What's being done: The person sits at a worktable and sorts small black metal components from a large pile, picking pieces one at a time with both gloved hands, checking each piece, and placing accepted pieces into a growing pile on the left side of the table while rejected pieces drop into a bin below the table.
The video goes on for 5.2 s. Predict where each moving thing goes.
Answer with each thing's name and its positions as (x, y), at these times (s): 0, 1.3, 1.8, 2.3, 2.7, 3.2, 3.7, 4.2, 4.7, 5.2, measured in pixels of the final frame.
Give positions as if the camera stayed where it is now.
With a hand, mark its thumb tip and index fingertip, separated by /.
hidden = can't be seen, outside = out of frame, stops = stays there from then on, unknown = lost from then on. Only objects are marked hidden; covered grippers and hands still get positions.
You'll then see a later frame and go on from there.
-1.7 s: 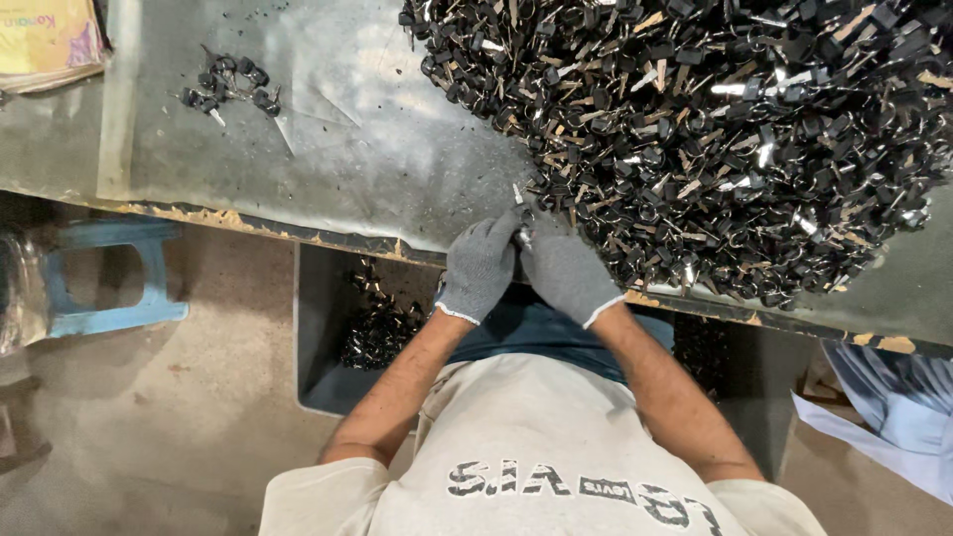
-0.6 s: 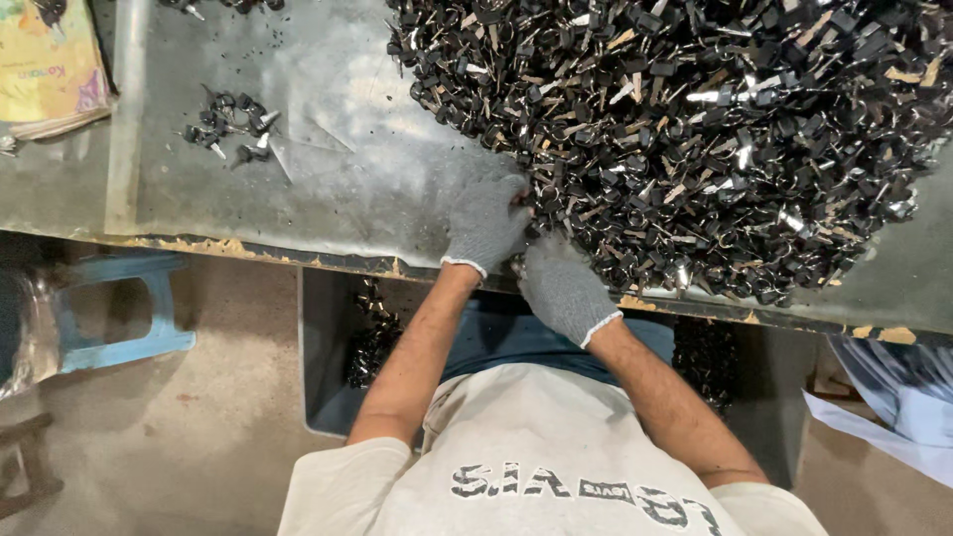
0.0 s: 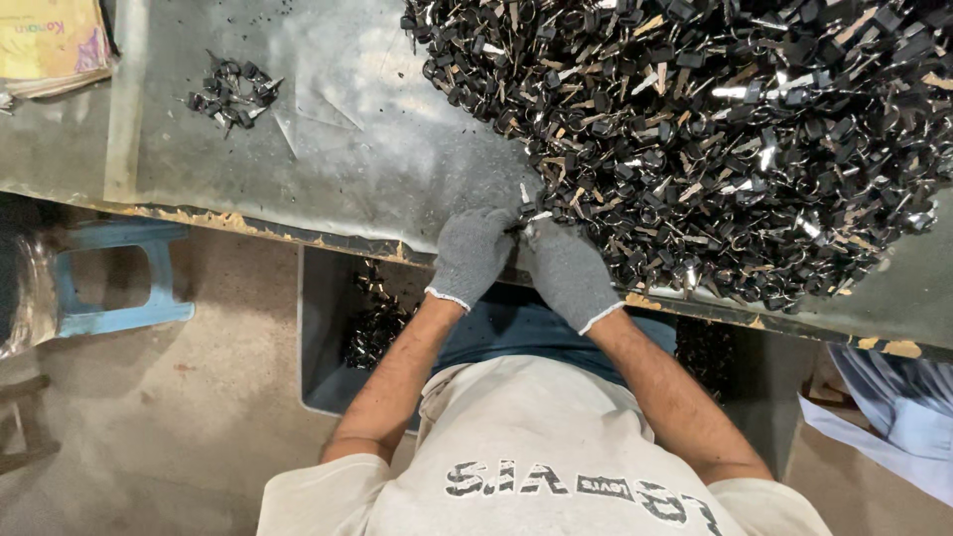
black-headed keys on a ring: (526, 214) (528, 221) (530, 235) (539, 262) hidden hidden hidden hidden hidden hidden
single black-headed key: hidden hidden hidden hidden (532, 237) (415, 189) (273, 131) stops
pair of black-headed keys on a ring: hidden hidden hidden (544, 213) (539, 212) (539, 212) (524, 221) (526, 226) (530, 231) (512, 221)
left hand: (508, 237)/(510, 220) (507, 248)/(505, 235) (515, 256)/(504, 252) (527, 240)/(533, 227) (510, 253)/(507, 232) (481, 205)/(471, 188) (510, 239)/(504, 213) (511, 242)/(508, 227) (514, 249)/(507, 238) (499, 245)/(479, 229)
right hand: (531, 251)/(537, 236) (543, 257)/(545, 233) (530, 265)/(532, 252) (555, 276)/(560, 237) (543, 272)/(550, 260) (540, 264)/(544, 226) (540, 258)/(546, 229) (541, 250)/(551, 230) (551, 273)/(557, 250) (547, 266)/(553, 248)

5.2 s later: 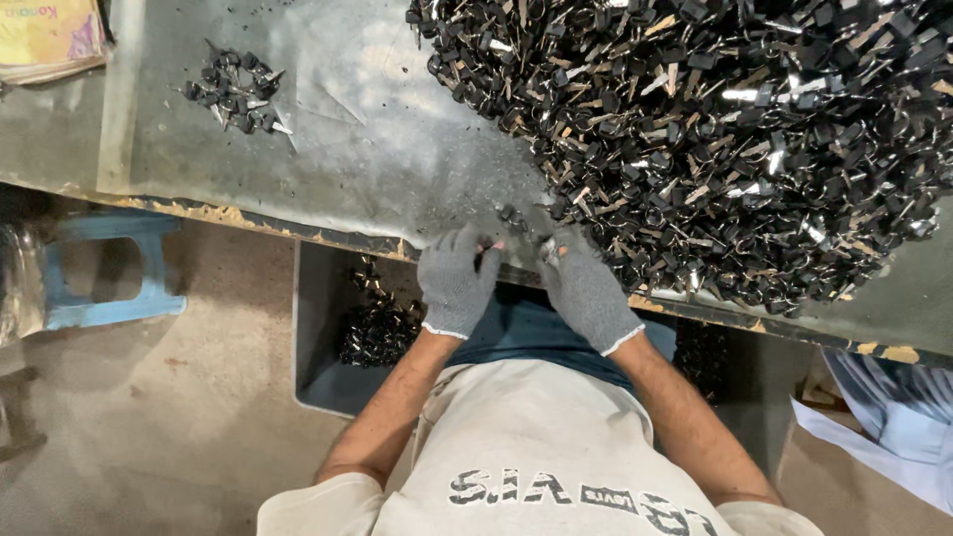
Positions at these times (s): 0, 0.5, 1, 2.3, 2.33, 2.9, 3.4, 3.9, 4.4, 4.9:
pair of black-headed keys on a ring: (514, 220) (525, 208) (525, 213) (383, 147) stops
black-headed keys on a ring: hidden hidden hidden (542, 218) (541, 215) (533, 219) (527, 219) (521, 210) (524, 208) (525, 196)
left hand: (500, 245)/(480, 228) (514, 235)/(505, 211) (515, 234)/(515, 214) (526, 233)/(524, 211) (523, 234)/(519, 210) (511, 238)/(514, 223) (514, 236)/(514, 218) (515, 228)/(511, 208) (508, 223)/(515, 213) (512, 213)/(522, 202)
right hand: (548, 266)/(554, 248) (537, 260)/(542, 222) (545, 256)/(550, 228) (560, 257)/(577, 240) (557, 261)/(574, 234) (541, 262)/(544, 240) (538, 257)/(547, 198) (548, 260)/(563, 209) (538, 234)/(549, 211) (535, 213)/(542, 193)

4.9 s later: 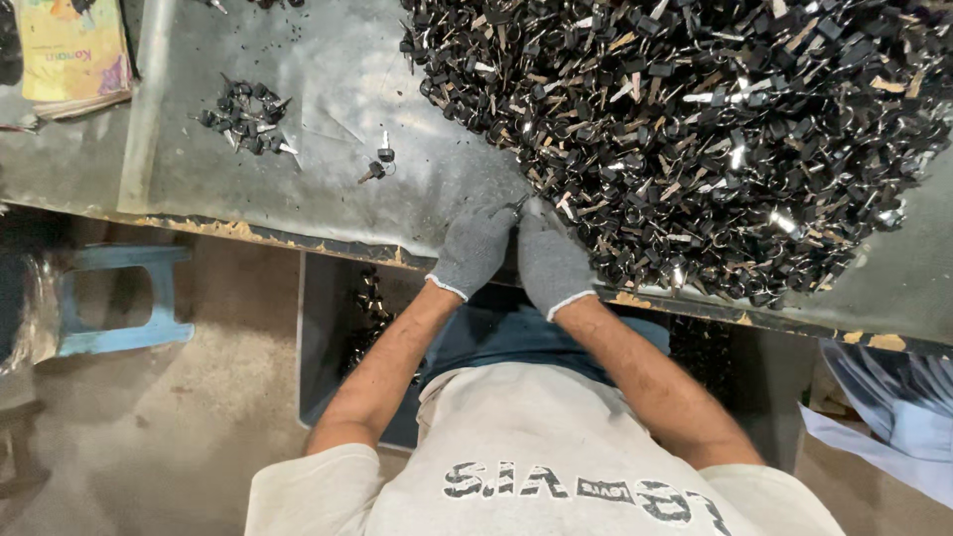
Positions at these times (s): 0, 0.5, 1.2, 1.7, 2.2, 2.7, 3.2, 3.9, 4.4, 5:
black-headed keys on a ring: (517, 210) (521, 228) (526, 224) (524, 230) (525, 239) (524, 230) hidden hidden hidden hidden
black-headed keys on a ring: hidden hidden hidden hidden hidden hidden hidden (485, 170) (516, 225) (520, 228)
left hand: (505, 226)/(514, 216) (508, 242)/(513, 218) (506, 246)/(506, 221) (506, 251)/(507, 228) (504, 253)/(511, 236) (502, 257)/(507, 237) (420, 168)/(408, 136) (485, 172)/(487, 143) (513, 246)/(507, 227) (505, 251)/(504, 246)
right hand: (527, 225)/(533, 207) (534, 257)/(535, 234) (540, 257)/(545, 233) (531, 263)/(534, 255) (537, 277)/(544, 266) (533, 264)/(541, 256) (530, 263)/(543, 211) (532, 273)/(551, 226) (531, 265)/(541, 213) (535, 252)/(540, 216)

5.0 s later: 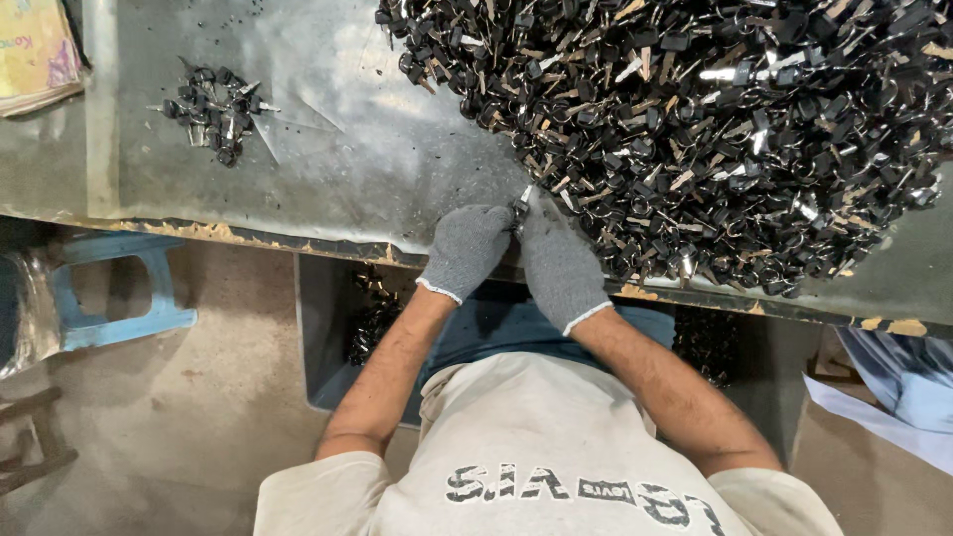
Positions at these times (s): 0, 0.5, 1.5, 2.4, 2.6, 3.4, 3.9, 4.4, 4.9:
black-headed keys on a ring: hidden hidden hidden hidden hidden hidden hidden (455, 103) (509, 204)
left hand: (505, 233)/(503, 227) (511, 234)/(505, 225) (504, 228)/(505, 215) (506, 230)/(507, 213) (501, 236)/(510, 213) (500, 233)/(499, 212) (508, 240)/(516, 219) (464, 101)/(456, 82) (509, 214)/(505, 195)
right hand: (536, 234)/(541, 196) (530, 237)/(537, 219) (528, 241)/(531, 216) (533, 235)/(540, 223) (536, 250)/(541, 245) (539, 253)/(546, 223) (543, 248)/(550, 217) (529, 241)/(540, 185) (538, 264)/(546, 197)

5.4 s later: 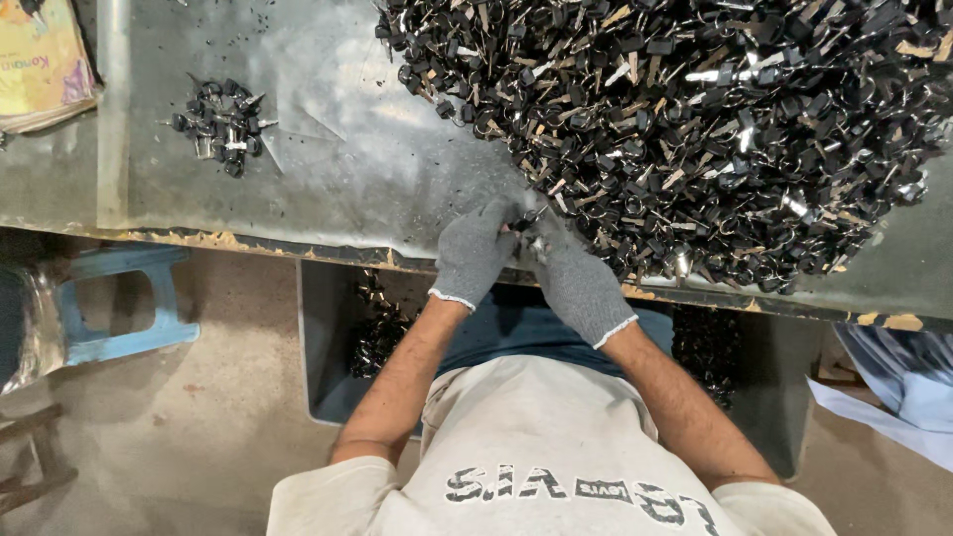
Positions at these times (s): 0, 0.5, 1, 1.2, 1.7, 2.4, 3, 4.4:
left hand: (509, 235)/(507, 213) (507, 238)/(512, 221) (511, 234)/(515, 223) (509, 234)/(510, 221) (513, 237)/(515, 220) (512, 244)/(509, 226) (519, 248)/(512, 240) (511, 240)/(513, 228)
right hand: (542, 267)/(554, 215) (530, 254)/(543, 231) (537, 237)/(549, 200) (532, 240)/(540, 196) (542, 244)/(546, 199) (539, 253)/(546, 227) (552, 258)/(551, 226) (543, 244)/(554, 233)

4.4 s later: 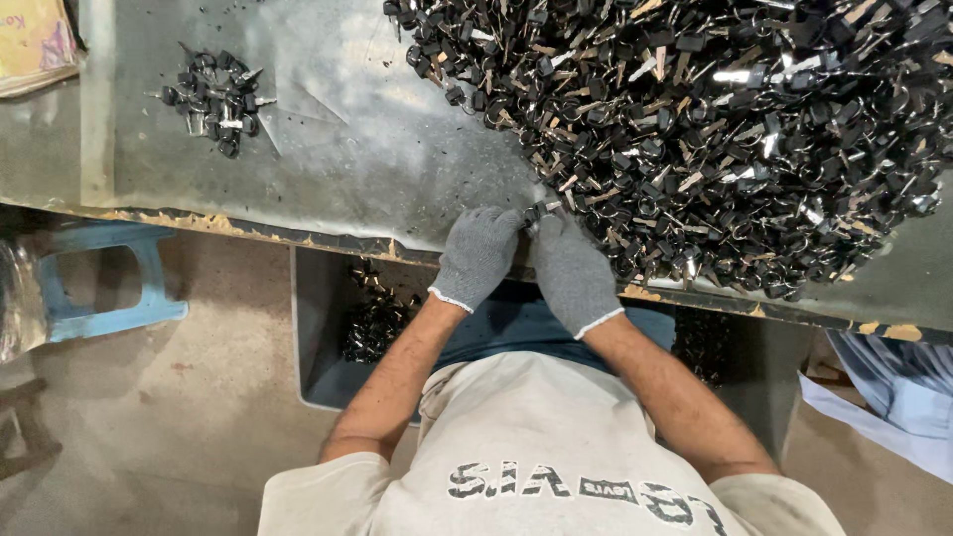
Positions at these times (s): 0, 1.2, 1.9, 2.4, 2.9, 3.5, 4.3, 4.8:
black-headed keys on a ring: (535, 214) (529, 225) outside stops
black-headed keys on a ring: hidden hidden (459, 117) (534, 215) (535, 210) (537, 214) (536, 207) (533, 218)
left hand: (513, 232)/(517, 220) (519, 243)/(513, 237) (461, 126)/(457, 125) (516, 230)/(512, 209) (513, 230)/(517, 215) (513, 230)/(515, 220) (513, 229)/(524, 206) (509, 227)/(510, 217)
right hand: (545, 238)/(557, 226) (541, 249)/(544, 208) (539, 248)/(547, 193) (536, 253)/(541, 227) (540, 235)/(547, 225) (536, 235)/(551, 221) (532, 248)/(539, 244) (555, 271)/(549, 245)

